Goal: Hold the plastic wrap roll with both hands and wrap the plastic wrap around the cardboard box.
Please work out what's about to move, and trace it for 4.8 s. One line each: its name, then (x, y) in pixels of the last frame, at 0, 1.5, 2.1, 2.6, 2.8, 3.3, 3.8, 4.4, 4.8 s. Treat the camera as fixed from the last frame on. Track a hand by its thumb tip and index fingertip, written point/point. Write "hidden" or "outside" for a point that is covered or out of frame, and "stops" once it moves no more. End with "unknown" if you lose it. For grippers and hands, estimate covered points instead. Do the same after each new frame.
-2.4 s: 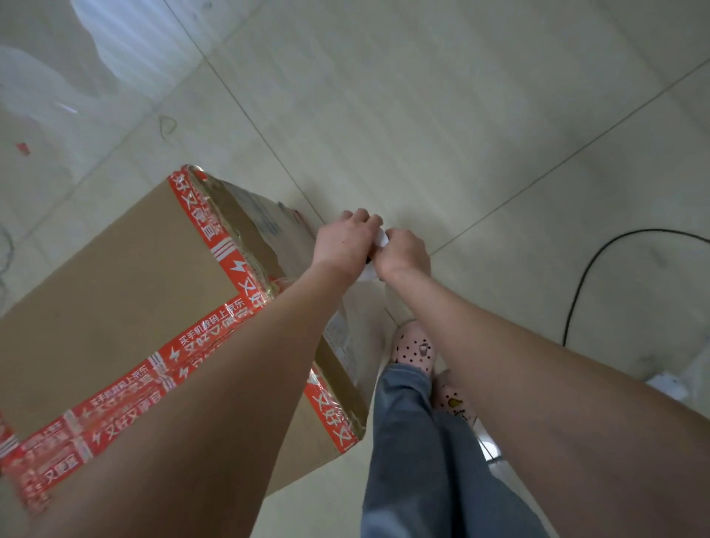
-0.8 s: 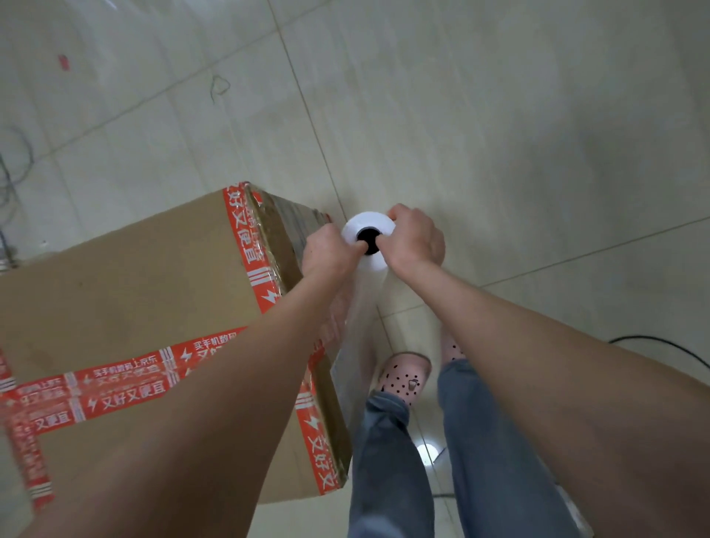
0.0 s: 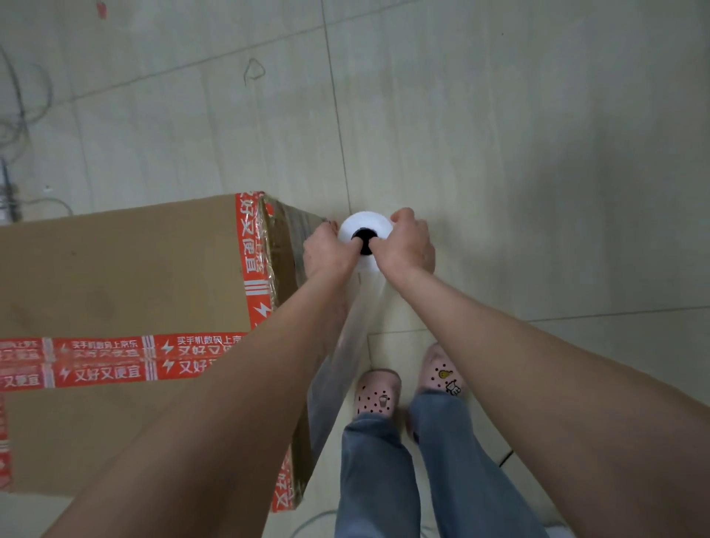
plastic wrap roll: (365, 242) (326, 165) (280, 146) (274, 155) (278, 155) (226, 127) (208, 131) (175, 127) (139, 130)
left hand: (355, 239)/(343, 242) (313, 149)/(313, 132) (263, 139)/(256, 141) (256, 147)/(252, 128) (260, 142)/(268, 124) (219, 131)/(209, 139) (194, 128)/(182, 122) (161, 132)/(156, 136) (130, 126)/(142, 154)
right hand: (381, 238)/(393, 220) (327, 158)/(348, 157) (289, 127)/(291, 118) (261, 154)/(290, 151) (265, 155)/(291, 146) (225, 102)/(222, 93) (209, 118)/(223, 112) (165, 100)/(164, 96) (138, 118)/(149, 107)

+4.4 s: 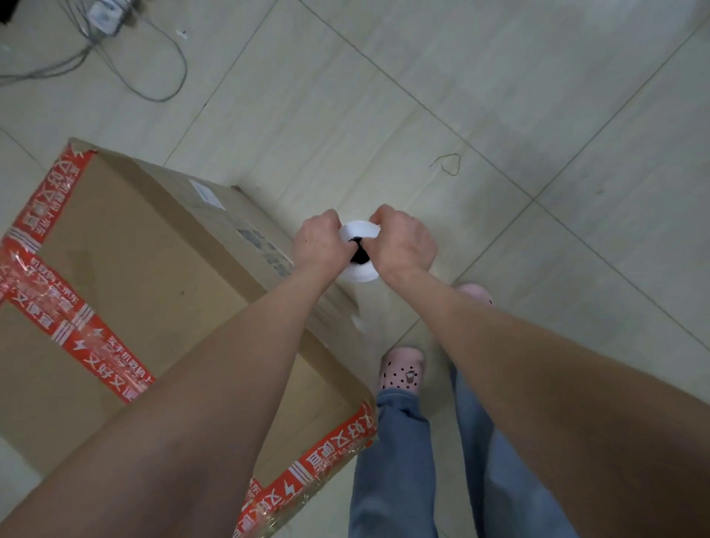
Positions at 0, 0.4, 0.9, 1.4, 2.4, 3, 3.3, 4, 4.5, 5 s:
plastic wrap roll: (359, 251) (330, 218) (335, 205) (279, 185) (240, 157) (221, 141) (186, 132) (187, 117) (163, 105) (151, 102)
left hand: (345, 239)/(336, 232) (327, 216)/(311, 230) (311, 191)/(312, 182) (266, 189)/(256, 194) (227, 159)/(213, 168) (195, 132)/(192, 128) (173, 136)/(164, 145) (159, 106)/(159, 104) (142, 104)/(134, 102) (127, 103)/(135, 105)
right hand: (375, 233)/(377, 219) (340, 215)/(355, 202) (344, 191)/(343, 178) (283, 167)/(279, 147) (241, 150)/(261, 137) (218, 126)/(224, 116) (178, 105)/(168, 98) (182, 100)/(186, 91) (154, 97)/(184, 100) (145, 94)/(165, 88)

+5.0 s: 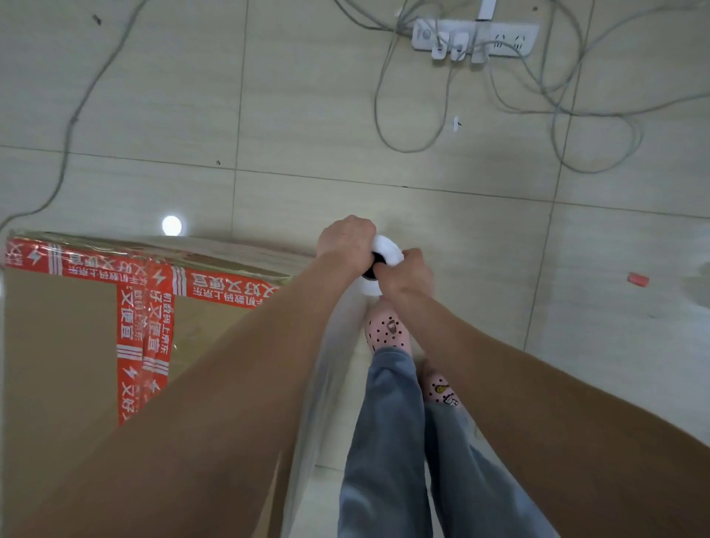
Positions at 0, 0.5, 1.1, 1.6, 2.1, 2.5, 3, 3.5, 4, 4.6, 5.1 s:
plastic wrap roll: (375, 265) (327, 214) (301, 197) (263, 183) (226, 175) (198, 163) (204, 157) (135, 156) (135, 156) (85, 165) (77, 181)
left hand: (360, 245)/(363, 247) (314, 214)/(303, 221) (285, 185)/(282, 181) (244, 176)/(238, 168) (211, 175)/(205, 178) (192, 166)/(183, 183) (182, 147)/(188, 136) (122, 163)/(122, 174) (118, 151)/(126, 134) (71, 174)/(77, 178) (58, 185)/(49, 182)
right hand: (379, 264)/(396, 259) (332, 209)/(356, 197) (305, 188)/(315, 176) (262, 177)/(276, 164) (223, 158)/(234, 137) (201, 152)/(220, 153) (199, 152)/(214, 151) (128, 153)/(150, 140) (121, 159)/(136, 152) (67, 148)/(81, 139) (67, 170)/(89, 164)

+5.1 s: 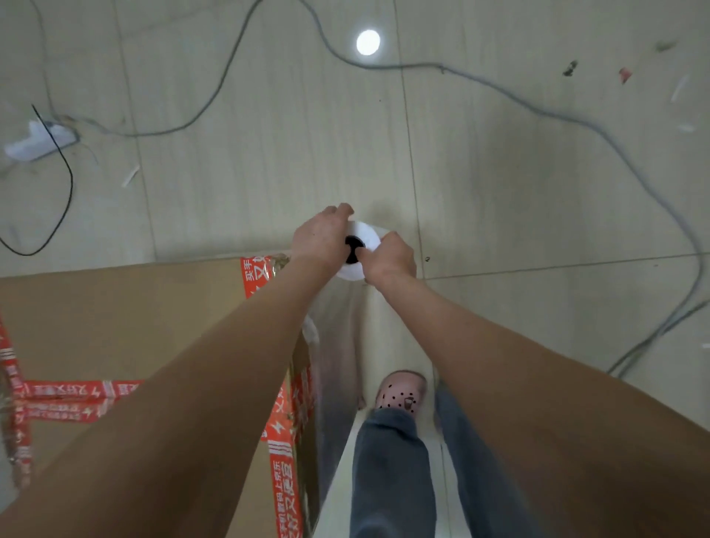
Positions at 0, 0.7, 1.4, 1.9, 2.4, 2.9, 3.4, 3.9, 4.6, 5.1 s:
plastic wrap roll: (354, 251) (331, 219) (284, 190) (251, 178) (211, 183) (217, 168) (166, 184) (162, 177) (110, 195) (102, 185)
left hand: (344, 239)/(346, 210) (317, 206)/(318, 206) (269, 182)/(268, 168) (238, 175)/(229, 178) (200, 183)/(193, 178) (194, 166)/(196, 162) (161, 187)/(163, 205) (147, 182)/(147, 168) (104, 202)/(122, 222) (90, 188)/(92, 177)
right hand: (362, 247)/(378, 246) (338, 210)/(350, 203) (287, 184)/(299, 171) (243, 171)/(272, 161) (207, 168)/(214, 156) (213, 164)/(223, 158) (158, 171)/(178, 164) (152, 175)/(167, 171) (95, 188)/(125, 172) (90, 179)/(110, 172)

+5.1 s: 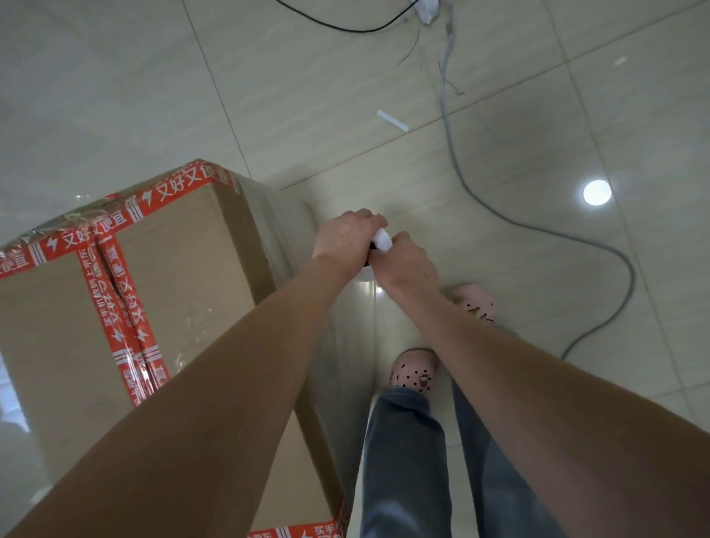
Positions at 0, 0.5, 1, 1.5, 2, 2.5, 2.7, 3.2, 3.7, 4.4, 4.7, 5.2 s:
plastic wrap roll: (372, 253) (344, 218) (300, 197) (312, 190) (280, 140) (284, 134) (276, 128) (195, 115) (191, 107) (160, 96) (159, 86) (118, 109)
left hand: (365, 243)/(379, 222) (327, 206)/(318, 198) (286, 192)/(271, 178) (313, 161)/(313, 153) (267, 129)/(249, 134) (266, 118)/(274, 115) (255, 119)/(259, 119) (187, 117)/(193, 142) (176, 96)/(179, 86) (147, 99)/(135, 103) (144, 87)/(136, 75) (105, 115)/(99, 126)
right hand: (375, 248)/(390, 251) (354, 207)/(364, 190) (308, 188)/(326, 186) (308, 173)/(327, 173) (282, 135)/(306, 128) (279, 127)/(306, 121) (273, 122)/(294, 116) (190, 102)/(222, 105) (189, 98)/(208, 103) (155, 75)/(160, 73) (148, 70)/(150, 74) (109, 89)/(107, 83)

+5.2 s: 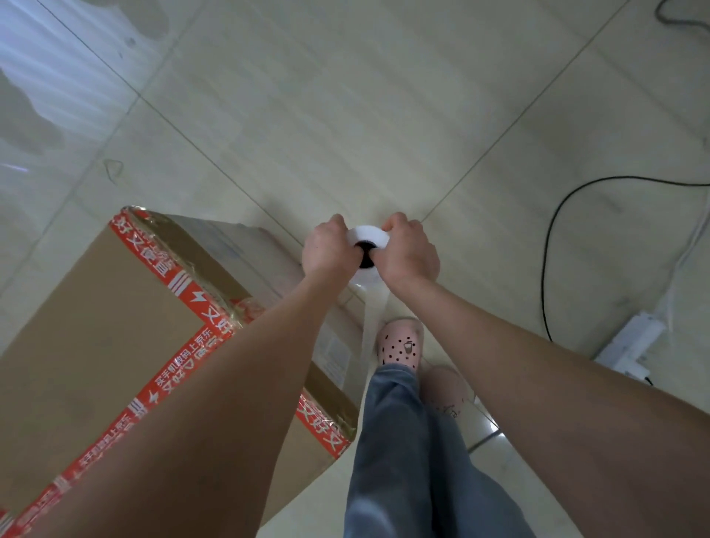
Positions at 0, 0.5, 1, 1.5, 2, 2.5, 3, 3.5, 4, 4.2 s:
plastic wrap roll: (365, 255) (314, 223) (307, 219) (257, 176) (258, 166) (220, 154) (159, 153) (166, 145) (127, 143) (109, 151)
left hand: (353, 244)/(340, 234) (301, 217)/(293, 195) (295, 203)/(296, 186) (246, 177)/(235, 191) (242, 160)/(233, 144) (207, 149)/(202, 145) (154, 157)/(147, 173) (153, 149)/(156, 137) (118, 147)/(117, 164) (102, 154)/(108, 176)
right hand: (379, 245)/(386, 227) (323, 214)/(330, 205) (309, 204)/(315, 204) (262, 171)/(276, 163) (260, 160)/(264, 165) (214, 139)/(232, 137) (154, 147)/(175, 134) (156, 143)/(168, 138) (119, 123)/(120, 111) (102, 136)/(105, 124)

